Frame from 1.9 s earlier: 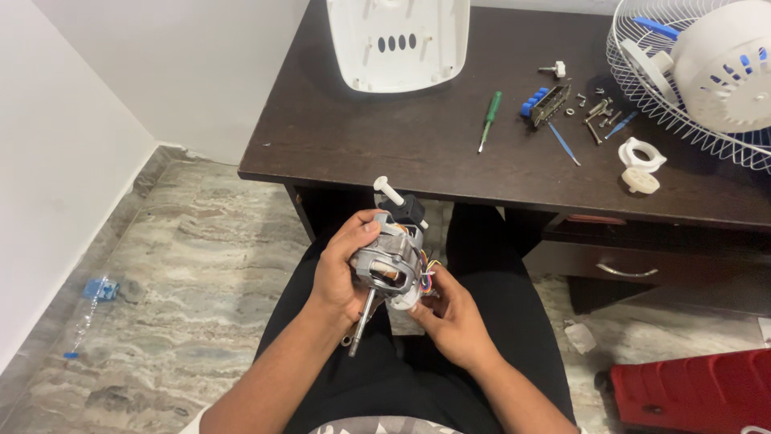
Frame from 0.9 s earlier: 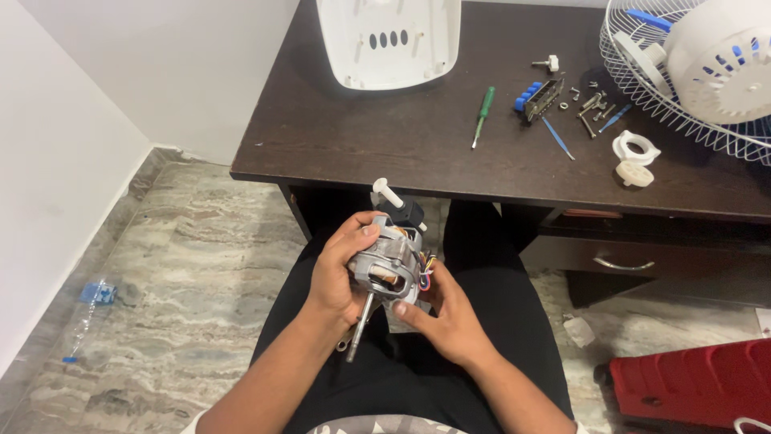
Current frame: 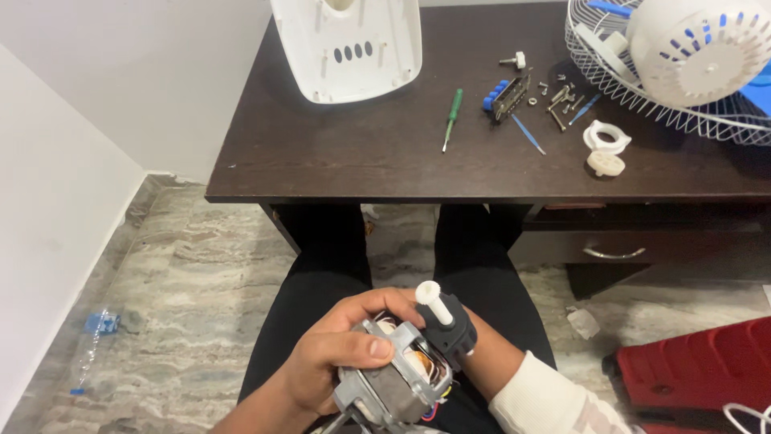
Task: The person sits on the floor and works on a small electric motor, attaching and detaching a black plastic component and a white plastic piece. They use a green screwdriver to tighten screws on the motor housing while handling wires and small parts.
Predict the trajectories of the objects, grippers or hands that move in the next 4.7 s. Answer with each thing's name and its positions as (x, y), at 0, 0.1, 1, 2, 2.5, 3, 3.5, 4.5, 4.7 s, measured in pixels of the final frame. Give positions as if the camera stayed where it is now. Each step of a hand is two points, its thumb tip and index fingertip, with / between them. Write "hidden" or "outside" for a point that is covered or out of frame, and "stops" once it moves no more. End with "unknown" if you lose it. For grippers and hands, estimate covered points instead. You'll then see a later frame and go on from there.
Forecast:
grey electric fan motor: (393, 377) (390, 381) (383, 389) (335, 353) (311, 374) (274, 415) (273, 397) (300, 371) (302, 370)
black plastic gearbox housing: (453, 336) (451, 339) (446, 343) (375, 283) (360, 317) (328, 366) (316, 341) (337, 319) (337, 316)
black gearbox cover with white knob: (440, 310) (438, 312) (445, 322) (358, 266) (343, 298) (304, 348) (293, 322) (317, 301) (317, 298)
left hand: (375, 348)/(412, 328) (376, 351)/(416, 328) (383, 372)/(411, 344) (315, 328)/(340, 291) (295, 348)/(323, 318) (247, 394)/(292, 357) (245, 363)/(287, 336) (272, 336)/(307, 317) (275, 330)/(306, 314)
right hand: (372, 309)/(353, 309) (372, 315)/(354, 315) (361, 328)/(341, 313) (361, 319)/(343, 287) (373, 344)/(360, 335) (348, 389)/(342, 373) (345, 382)/(337, 353) (362, 369)/(353, 338) (363, 376)/(354, 338)

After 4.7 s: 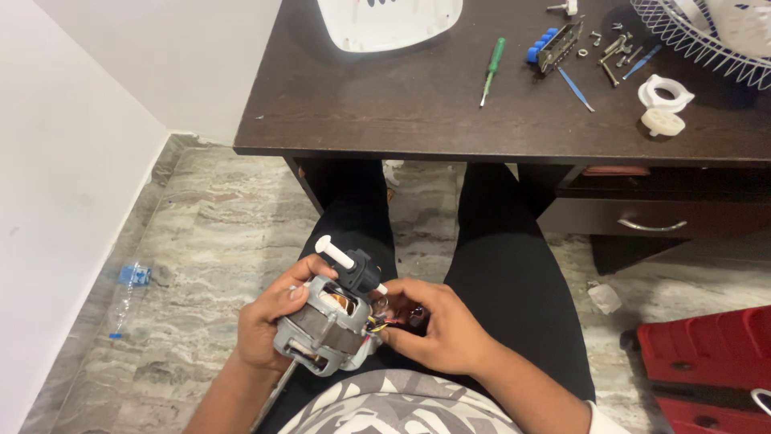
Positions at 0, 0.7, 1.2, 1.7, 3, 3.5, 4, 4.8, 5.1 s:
grey electric fan motor: (325, 327) (329, 321) (329, 323) (338, 295) (369, 289) (373, 296) (372, 299) (368, 318) (369, 320)
black plastic gearbox housing: (360, 276) (363, 271) (362, 271) (371, 244) (402, 250) (413, 248) (420, 249) (426, 269) (445, 264)
black gearbox cover with white knob: (341, 257) (344, 253) (346, 255) (348, 223) (384, 230) (395, 226) (398, 228) (429, 236) (468, 234)
left hand: (299, 286)/(329, 273) (307, 282)/(330, 272) (305, 284)/(332, 273) (309, 253)/(339, 245) (351, 246)/(383, 241) (356, 257)/(393, 242) (358, 261)/(401, 234) (344, 294)/(406, 249) (359, 284)/(409, 249)
right hand: (386, 335)/(377, 299) (391, 306)/(385, 299) (387, 310)/(381, 295) (396, 296)/(375, 290) (418, 259)/(409, 241) (424, 253)/(417, 237) (431, 253)/(426, 232) (421, 280)/(426, 254) (441, 285)/(452, 245)

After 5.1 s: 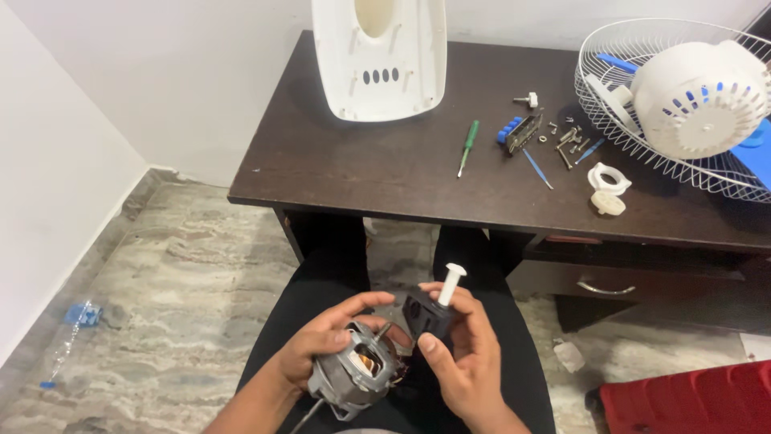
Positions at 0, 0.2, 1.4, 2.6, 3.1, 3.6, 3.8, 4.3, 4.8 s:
grey electric fan motor: (353, 371) (359, 376) (387, 404) hidden hidden hidden (392, 391) (383, 425) (394, 401)
black plastic gearbox housing: (426, 318) (430, 317) (388, 330) (368, 335) (375, 334) (385, 333) (389, 333) (389, 363) (469, 342)
black gearbox cover with white knob: (448, 292) (455, 296) (424, 327) (652, 259) (656, 219) (656, 198) stops
left hand: (346, 336)/(392, 303) (359, 347)/(395, 324) (393, 362)/(409, 333) (384, 346)/(395, 324) unknown
right hand: (422, 339)/(433, 301) (432, 337)/(443, 302) (399, 354)/(402, 307) (632, 265)/(651, 249) (680, 222)/(656, 187) (716, 214)/(736, 194) (665, 258)/(638, 241) (383, 397)/(395, 331) (447, 366)/(460, 311)

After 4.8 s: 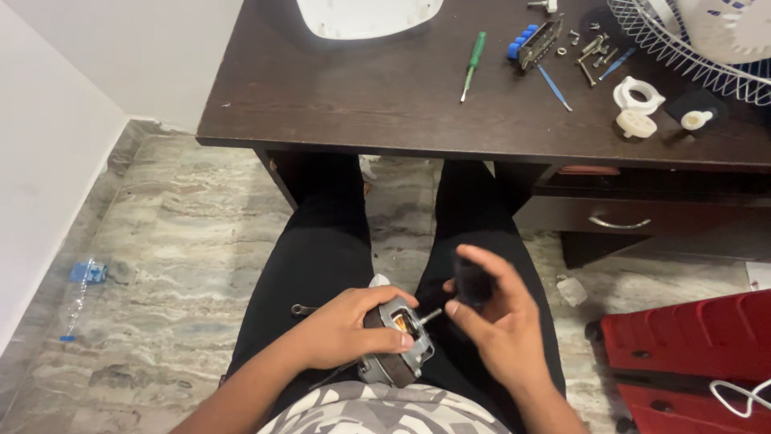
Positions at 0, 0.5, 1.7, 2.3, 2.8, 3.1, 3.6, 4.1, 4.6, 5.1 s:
grey electric fan motor: (395, 344) (409, 328) (377, 356) (374, 357) (378, 364) (377, 360) (371, 362) (376, 362) (372, 360) (360, 349)
black plastic gearbox housing: (473, 282) (478, 285) (399, 329) (389, 340) (388, 349) (387, 359) (386, 366) (384, 368) (380, 379) (361, 362)
left hand: (408, 348)/(417, 310) (390, 353)/(423, 291) (371, 410)/(392, 304) (368, 372)/(375, 327) (359, 383)/(373, 332) (359, 393)/(371, 341) (358, 401)/(367, 349) (362, 309)/(361, 329) (373, 326)/(397, 318) (338, 313)/(383, 291)
right hand: (449, 307)/(464, 251) (467, 313)/(505, 250) (398, 350)/(400, 304) (389, 370)/(388, 316) (385, 410)/(400, 316) (391, 407)/(400, 324) (403, 393)/(397, 335) (398, 399)/(395, 338) (397, 400)/(392, 345) (385, 383)/(374, 318)

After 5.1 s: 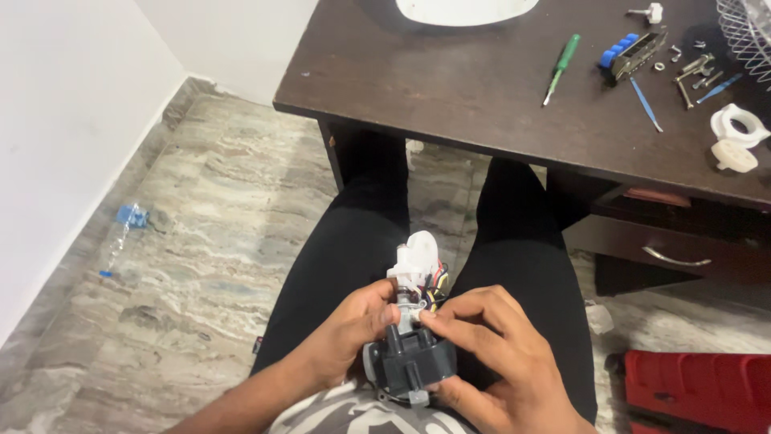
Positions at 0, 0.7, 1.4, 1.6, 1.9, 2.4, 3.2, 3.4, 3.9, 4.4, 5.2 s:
grey electric fan motor: (406, 346) (419, 313) (434, 279) (410, 298) (388, 330) (390, 329) (420, 311) (402, 285) (417, 304) (406, 322) (417, 293)
black plastic gearbox housing: (417, 363) (416, 281) (453, 246) (428, 264) (389, 302) (400, 304) (411, 226) (439, 104) (456, 47) stops
left hand: (391, 306)/(429, 290) (369, 245)/(423, 248) (373, 282)/(365, 300) (348, 258)/(325, 259) (375, 354)/(408, 259) (397, 358)/(425, 275) (448, 278)/(433, 197) (469, 151)/(418, 84) (432, 239)/(417, 157) (411, 379)/(410, 273) (433, 343)/(411, 246)
right hand: (429, 386)/(429, 318) (380, 367)/(480, 234) (419, 318)/(445, 237) (403, 341)/(418, 245) (400, 380)/(378, 265) (399, 383)/(385, 294) (416, 339)/(408, 265) (420, 288)/(415, 251) (414, 359)/(426, 272) (400, 381)/(412, 275) (421, 351)/(469, 233)

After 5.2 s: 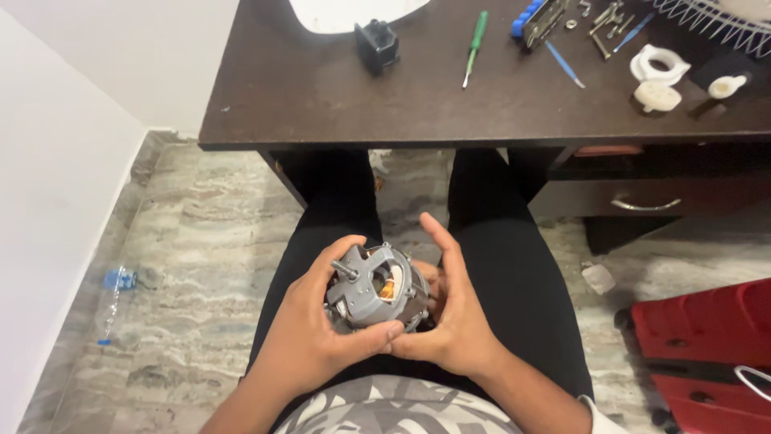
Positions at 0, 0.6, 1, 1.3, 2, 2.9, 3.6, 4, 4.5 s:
grey electric fan motor: (375, 289) (374, 297) (366, 295) (363, 295) (366, 296) (370, 304) (377, 303) (381, 309) (396, 312)
left hand: (393, 334)/(361, 245) (386, 339)/(366, 256) (380, 324)/(359, 260) (379, 323)/(357, 257) (384, 325)/(359, 252) (382, 338)/(373, 264) (387, 346)/(371, 259) (384, 342)/(374, 259) (379, 365)/(372, 234)
right hand: (386, 345)/(420, 220) (384, 371)/(412, 234) (386, 355)/(377, 261) (385, 343)/(368, 278) (374, 367)/(365, 286) (370, 372)/(363, 301) (372, 367)/(374, 286) (382, 371)/(376, 285) (405, 380)/(383, 275)

